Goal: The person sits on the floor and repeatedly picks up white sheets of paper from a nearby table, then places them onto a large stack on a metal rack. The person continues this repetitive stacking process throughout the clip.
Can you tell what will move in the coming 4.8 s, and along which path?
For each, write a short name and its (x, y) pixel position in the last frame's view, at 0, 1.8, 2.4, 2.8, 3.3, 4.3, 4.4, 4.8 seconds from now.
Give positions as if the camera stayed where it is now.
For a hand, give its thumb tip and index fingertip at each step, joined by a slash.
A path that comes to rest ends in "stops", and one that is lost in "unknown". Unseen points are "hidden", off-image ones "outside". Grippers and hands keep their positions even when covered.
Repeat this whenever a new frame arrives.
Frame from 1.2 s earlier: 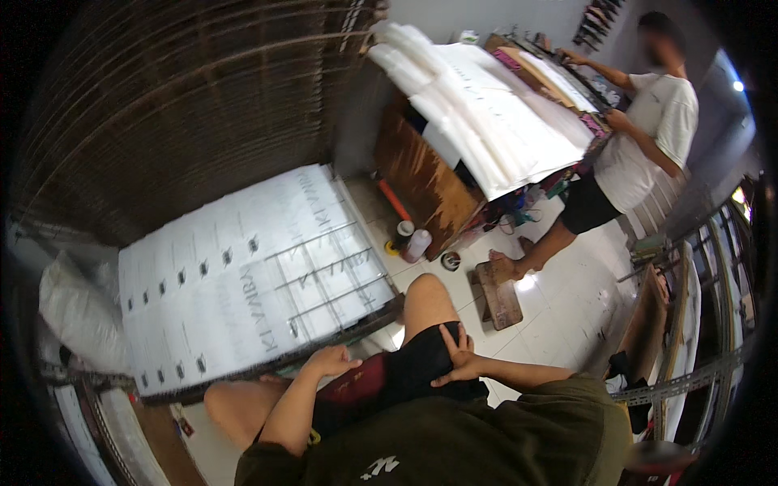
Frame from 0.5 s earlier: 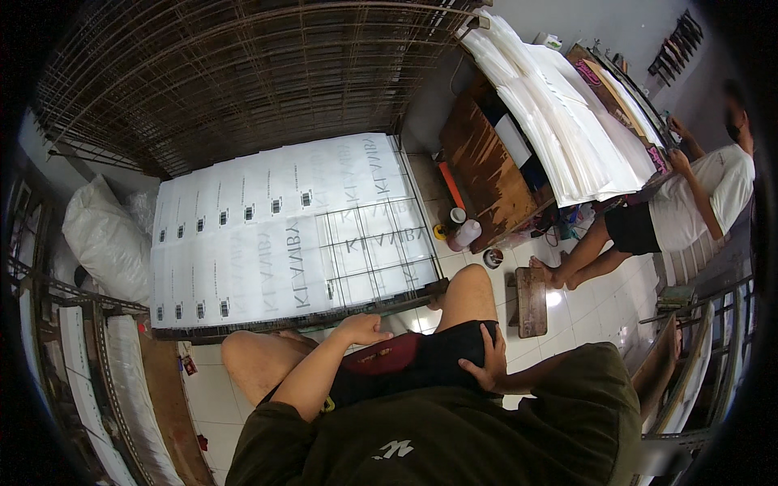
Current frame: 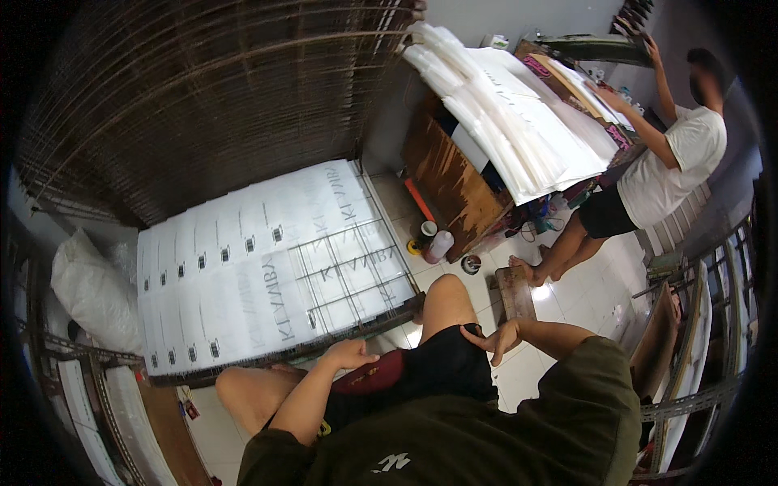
white printed KLAMBY sheet: (583, 91) (584, 77) (297, 260) (187, 300) (265, 298) (281, 301) stops
left hand: (378, 360)/(358, 358) (376, 353)/(357, 353) (375, 372)/(359, 364) (384, 378)/(368, 373) (385, 373)/(377, 366) (394, 373)/(392, 357) (394, 373)/(392, 357) (393, 370)/(382, 370)
right hand: (489, 371)/(463, 333) (590, 57)/(588, 49) (296, 138)/(240, 115) (236, 232)/(187, 199) (332, 267)/(321, 238) (337, 282)/(327, 256) stops

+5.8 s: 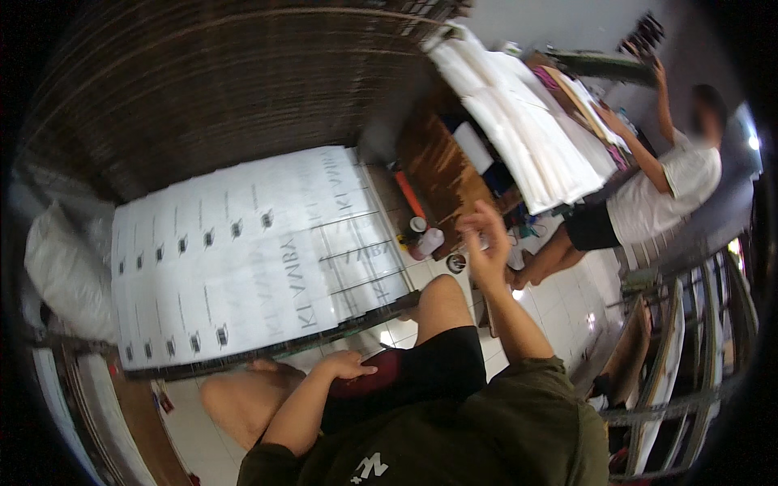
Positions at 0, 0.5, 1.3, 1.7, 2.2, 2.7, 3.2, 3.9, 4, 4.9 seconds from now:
white printed KLAMBY sheet: (587, 103) (587, 103) (522, 92) (435, 163) (334, 242) (308, 259) (309, 280) stops
left hand: (376, 371)/(355, 373) (363, 365)/(338, 365) (401, 304)/(364, 267) (393, 243)/(379, 202) (458, 421)/(451, 402) (391, 386)/(376, 373) (398, 391)/(382, 379) stops
right hand: (469, 228)/(478, 204) (602, 162)/(605, 171) (618, 55)/(621, 37) (414, 134)/(412, 89) (332, 262)/(262, 219) (374, 242)/(361, 206) (364, 272)/(357, 244) (360, 270)/(352, 243) (359, 271)/(352, 244) (366, 271)/(365, 246)

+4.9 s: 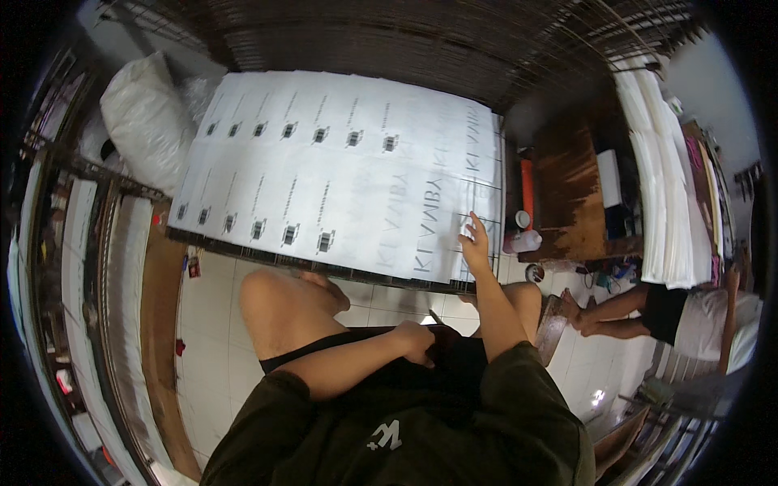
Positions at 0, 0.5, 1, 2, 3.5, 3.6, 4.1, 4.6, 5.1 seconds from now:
white printed KLAMBY sheet: hidden (725, 210) (725, 210) (614, 210) (421, 223) stops
left hand: (430, 368)/(419, 349) (429, 358)/(413, 339) (426, 347)/(409, 333) (433, 354)/(418, 338) stops
right hand: (462, 238)/(473, 214) (587, 282)/(601, 262) (708, 250)/(706, 253) (694, 133)/(695, 74) (488, 238)/(491, 212) (488, 237)/(489, 211) (487, 235)/(487, 209) (490, 234)/(494, 211) (544, 280)/(551, 265)

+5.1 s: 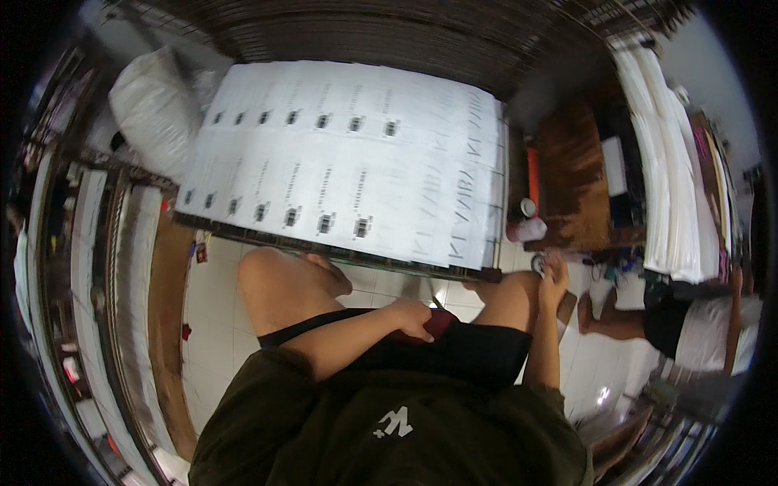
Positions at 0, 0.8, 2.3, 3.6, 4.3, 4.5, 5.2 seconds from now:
white printed KLAMBY sheet: hidden hidden (713, 231) (507, 93) (468, 139) stops
left hand: (431, 341)/(413, 326) (434, 338)/(416, 323) (451, 326)/(441, 310) (447, 83)/(434, 62) (417, 179)/(409, 165) (417, 180)/(409, 167) (459, 208)/(452, 198)
right hand: (546, 268)/(554, 253) (569, 268)/(575, 256) (739, 247)/(743, 245) (576, 131)/(568, 111) (502, 198)/(509, 188) (503, 198)/(510, 188) (512, 198)/(518, 192)

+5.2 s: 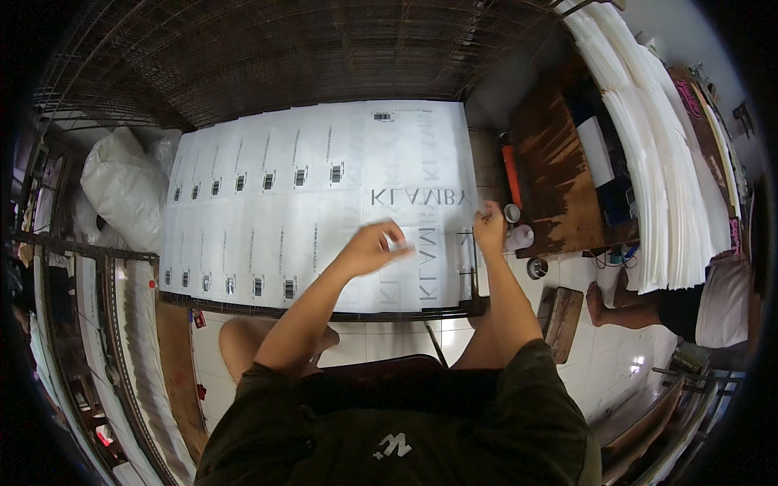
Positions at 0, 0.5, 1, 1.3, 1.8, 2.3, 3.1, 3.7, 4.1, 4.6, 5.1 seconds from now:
white printed KLAMBY sheet: hidden hidden hidden hidden hidden (488, 248) (423, 191) (415, 199) stops
metal wire rack shelf: (304, 51) (304, 51) (304, 51) (304, 51) (304, 51) (304, 51) (304, 51) (304, 51) (304, 51) (304, 51) (281, 28)
left hand: (409, 256)/(401, 244) outside (401, 418)/(408, 400) (394, 357)/(396, 362) (459, 326)/(476, 287) (273, 150)/(290, 111) (374, 253)/(369, 236) (368, 259)/(365, 251) (369, 256)/(365, 248) (364, 213)/(344, 198) outside
right hand: (483, 214)/(488, 206) outside unknown

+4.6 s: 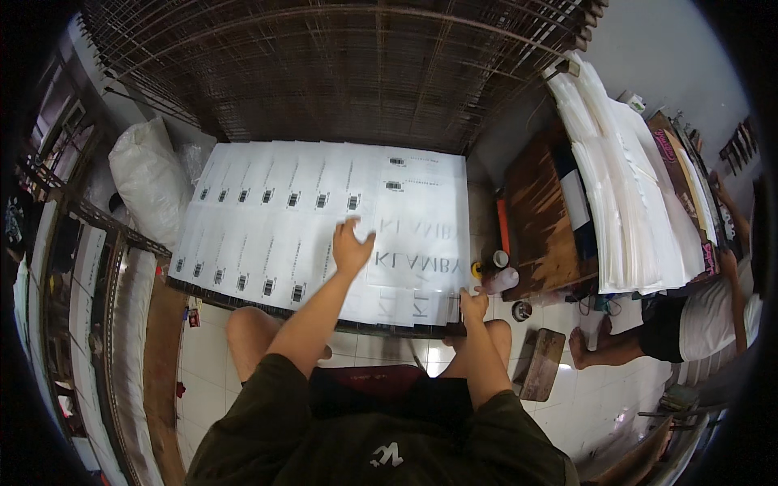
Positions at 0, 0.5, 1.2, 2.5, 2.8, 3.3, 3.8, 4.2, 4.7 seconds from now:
metal wire rack shelf: (340, 73) (334, 77) (321, 225) (317, 233) stops
white printed KLAMBY sheet: hidden hidden hidden (712, 202) (677, 195) (640, 103) (291, 178) (160, 208) (197, 185)
left hand: (372, 235)/(357, 221) (304, 18)/(320, 21) (324, 302)/(329, 314) (344, 313)/(336, 309) (337, 312)/(330, 306) (374, 344)/(362, 330) (399, 398)/(400, 377) (381, 361)/(383, 343) (386, 353)/(395, 335)
right hand: (463, 292)/(476, 288) (513, 319)/(517, 314) (526, 319)/(524, 317) (677, 235)/(672, 241) (674, 188)/(669, 193) (680, 40)/(687, 41) (244, 75)/(214, 70) (165, 157)/(149, 152) (251, 178)/(255, 160)

